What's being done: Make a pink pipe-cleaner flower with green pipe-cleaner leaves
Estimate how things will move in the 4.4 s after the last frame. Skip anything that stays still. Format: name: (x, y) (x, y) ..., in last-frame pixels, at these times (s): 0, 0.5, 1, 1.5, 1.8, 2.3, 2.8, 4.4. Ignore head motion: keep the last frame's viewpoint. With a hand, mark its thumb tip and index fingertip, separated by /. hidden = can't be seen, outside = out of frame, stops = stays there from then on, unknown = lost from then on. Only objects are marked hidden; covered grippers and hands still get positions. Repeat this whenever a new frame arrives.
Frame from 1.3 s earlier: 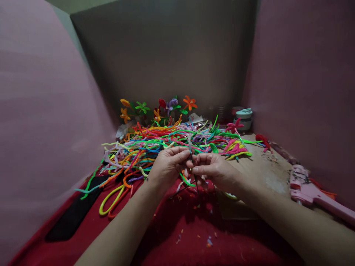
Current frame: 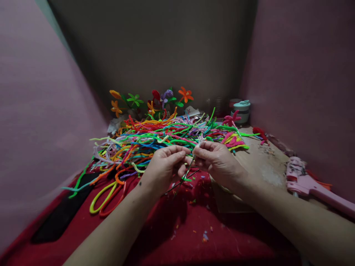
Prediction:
thin wire stamen bunch with pale pink tips: (194, 158) (193, 158) (191, 155) (192, 156) (192, 156) (187, 153) (190, 154) (202, 159)
left hand: (188, 152)/(191, 153) (193, 158)/(194, 165) (194, 160)/(195, 165) (193, 161)/(194, 171) (193, 161)/(193, 169) (191, 153)/(191, 159) (194, 154)/(194, 157) (206, 159)/(208, 165)
right hand: (193, 149)/(198, 154) (192, 154)/(197, 159) (192, 155)/(194, 155) (192, 155)/(198, 155) (192, 156)/(197, 155) (235, 112)/(230, 110) (245, 107)/(244, 104) (233, 133)/(226, 130)

